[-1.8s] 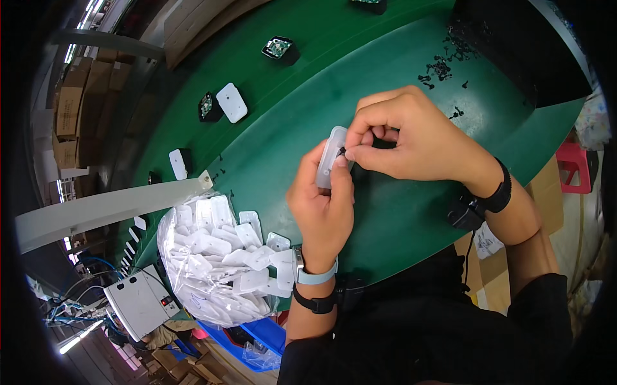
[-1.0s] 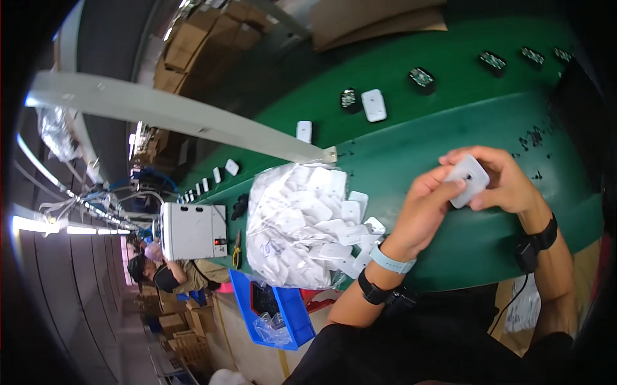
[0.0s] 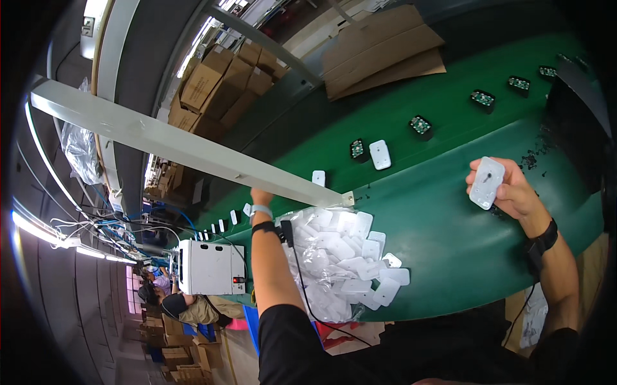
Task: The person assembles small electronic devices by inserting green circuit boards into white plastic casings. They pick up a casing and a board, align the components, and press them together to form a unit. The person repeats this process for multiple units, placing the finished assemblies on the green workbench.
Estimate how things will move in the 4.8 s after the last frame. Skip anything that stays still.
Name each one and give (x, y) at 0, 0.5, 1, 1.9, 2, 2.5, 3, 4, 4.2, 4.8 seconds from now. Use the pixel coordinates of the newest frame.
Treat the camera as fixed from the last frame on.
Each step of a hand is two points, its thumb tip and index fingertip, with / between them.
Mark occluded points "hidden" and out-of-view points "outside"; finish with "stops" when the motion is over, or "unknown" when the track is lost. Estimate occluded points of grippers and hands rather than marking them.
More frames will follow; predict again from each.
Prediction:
white plastic cover: (486, 183) (490, 193) (467, 201) (455, 195) (447, 193) (436, 126) (422, 137) stops
black housing with circuit board: hidden (346, 227) (449, 206) (443, 198) (436, 200) (440, 128) (421, 141) stops
small black button pin: (488, 177) (482, 185) (463, 197) hidden hidden hidden hidden hidden hidden hidden
left hand: (269, 185)/(264, 178) (340, 243)/(321, 211) (451, 210)/(447, 182) (445, 203)/(428, 191) (438, 212)/(417, 198) (378, 226)/(369, 218) (369, 219)/(363, 212) (438, 181)/(446, 171) (441, 181)/(453, 176) (437, 180)/(449, 177)
right hand: (499, 192)/(472, 163) (494, 202)/(464, 173) (468, 217)/(453, 183) (459, 214)/(455, 199) (452, 210)/(452, 194) (444, 136)/(447, 125) (498, 188)/(495, 183) (500, 200)/(498, 197) (502, 203)/(502, 201) (503, 191)/(503, 190)

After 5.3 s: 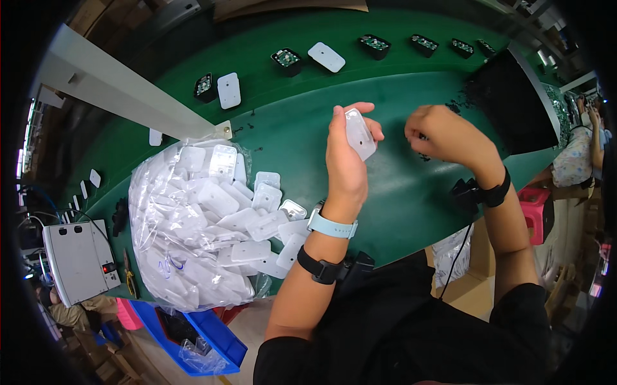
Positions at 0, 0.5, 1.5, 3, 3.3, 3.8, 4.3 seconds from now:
white plastic cover: (360, 134) (365, 120) (378, 120) (382, 121) (385, 114) (368, 121) (368, 106)
black housing with circuit board: (205, 87) (205, 87) (205, 87) (205, 87) (205, 87) (182, 97) (199, 25)
left hand: (335, 108)/(369, 107) (351, 111)/(353, 92) (387, 138)/(363, 123) (385, 125)/(388, 117) (393, 122)/(389, 120) (372, 106)/(373, 109) (369, 113)/(367, 102)
right hand: (416, 140)/(415, 136) (391, 126)/(396, 120) (389, 117)/(396, 111) (396, 105)/(398, 86) (248, 110)/(247, 104) (195, 112)/(185, 91) (240, 7)/(208, 10)

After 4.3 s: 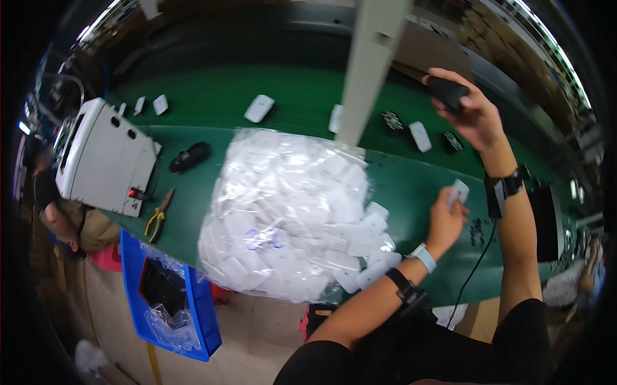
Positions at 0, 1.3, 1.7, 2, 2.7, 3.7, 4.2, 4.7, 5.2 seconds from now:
white plastic cover: (458, 194) (451, 198) (452, 201) (457, 201) (464, 205) (453, 155) (439, 147) stops
black housing with circuit board: (447, 92) (473, 208) (468, 206) (464, 205) (470, 205) (455, 158) (436, 150) stops
left hand: (457, 199)/(458, 191) (461, 199)/(455, 184) (462, 208)/(457, 190) (461, 211)/(457, 196) (462, 215)/(469, 198) (392, 216)/(389, 205) (374, 228)/(368, 215) (458, 199)/(451, 190) (454, 196)/(450, 196)
right hand: (468, 103)/(431, 72) (479, 206)/(478, 183) (473, 209)/(476, 198) (473, 212)/(473, 199) (464, 215)/(473, 194) (454, 154)/(456, 143) (487, 177)/(487, 173) (478, 225)/(476, 225) (479, 218)/(480, 215)

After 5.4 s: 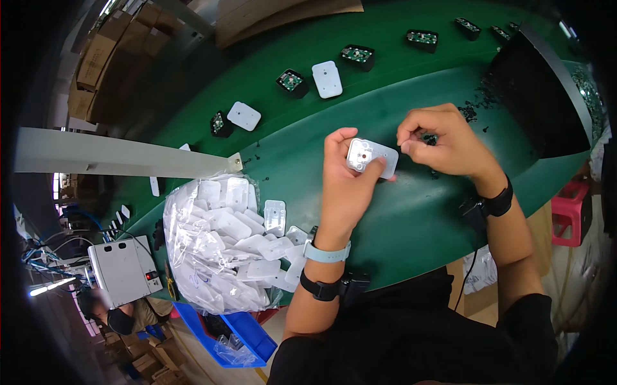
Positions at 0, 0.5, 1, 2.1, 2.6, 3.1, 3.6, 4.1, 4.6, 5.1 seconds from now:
white plastic cover: (372, 158) (377, 145) (383, 149) (368, 139) (356, 140) (357, 142) (379, 148) (386, 150) stops
black housing with circuit board: (221, 124) (221, 124) (221, 124) hidden (195, 103) (403, 137) (403, 141) (401, 143) stops
small black button pin: (398, 146) (382, 144) (383, 148) hidden hidden (353, 136) hidden hidden hidden hidden
left hand: (381, 153)/(361, 130) (390, 160)/(366, 119) (387, 161)/(372, 129) (371, 132)/(362, 130) (361, 135)/(358, 129) (335, 136)/(357, 115) (373, 147)/(384, 127) (391, 157)/(385, 131) (393, 165)/(380, 131) (396, 173)/(381, 136)
right hand: (408, 146)/(407, 143) (392, 144)/(393, 137) (393, 146)/(387, 130) (217, 123)/(219, 107) (191, 86)/(201, 93) (419, 125)/(399, 107) (401, 140)/(401, 124) (400, 150)/(390, 124) (400, 157)/(389, 131) (406, 161)/(395, 137)

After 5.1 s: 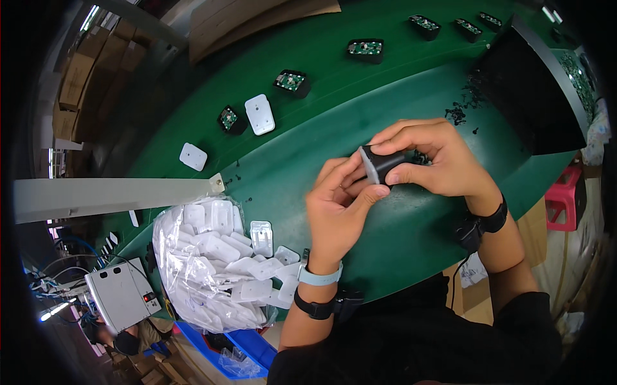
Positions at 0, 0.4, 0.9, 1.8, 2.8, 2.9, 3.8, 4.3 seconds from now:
white plastic cover: (369, 167) (370, 170) (366, 173) (328, 161) (334, 169) (350, 169) (336, 172) (341, 177)
black housing with circuit board: (386, 163) (378, 161) (370, 166) (357, 173) (364, 162) stops
small black button pin: hidden hidden hidden (357, 171) (372, 166) (372, 170) (361, 176) (367, 176)
left hand: (383, 188)/(365, 149) (384, 184)/(359, 147) (383, 185)/(355, 148) (306, 160)/(334, 143) (345, 166)/(339, 151) (360, 169)/(353, 152) (354, 175)/(346, 166) (360, 176)/(350, 167)
right hand: (392, 176)/(380, 153) (393, 173)/(380, 148) (387, 174)/(369, 135) (383, 176)/(373, 162) (382, 170)/(385, 161) (382, 173)/(385, 164) (373, 181)/(370, 172) (380, 179)/(383, 170)

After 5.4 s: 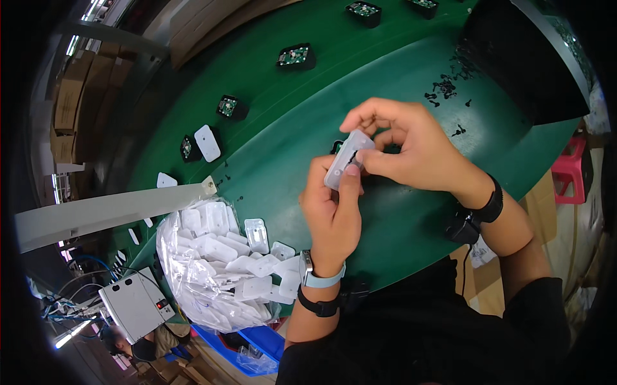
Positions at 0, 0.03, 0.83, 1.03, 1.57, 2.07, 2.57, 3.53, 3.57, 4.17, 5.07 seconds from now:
white plastic cover: (348, 159) (349, 159) (281, 163) (282, 162) (305, 152) (339, 147) (333, 154) (332, 163) (327, 163) (269, 91) (269, 91)
black housing with circuit board: (337, 147) (337, 147) (345, 169) (349, 171) (366, 141) (359, 140) (354, 148) (324, 150) (317, 149) (275, 98) (275, 98)
small black button pin: (354, 157) (354, 157) (294, 144) (299, 142) (317, 143) hidden hidden hidden hidden hidden hidden
left hand: (352, 167)/(352, 170) (352, 167)/(351, 170) (291, 151)/(305, 139) (292, 155)/(310, 135) (306, 165)/(313, 120) (353, 166)/(332, 127) (360, 170)/(339, 137) (355, 148)/(339, 131) (355, 147)/(339, 130) (271, 228)/(252, 226) (310, 163)/(279, 138)
right hand: (365, 156)/(348, 131) (365, 157)/(347, 134) (369, 174)/(339, 143) (372, 177)/(338, 139) (378, 143)/(363, 104) (366, 146)/(362, 117) (369, 157)/(350, 129) (362, 142)/(349, 115) (361, 141)/(348, 114) (254, 305)/(230, 298) outside

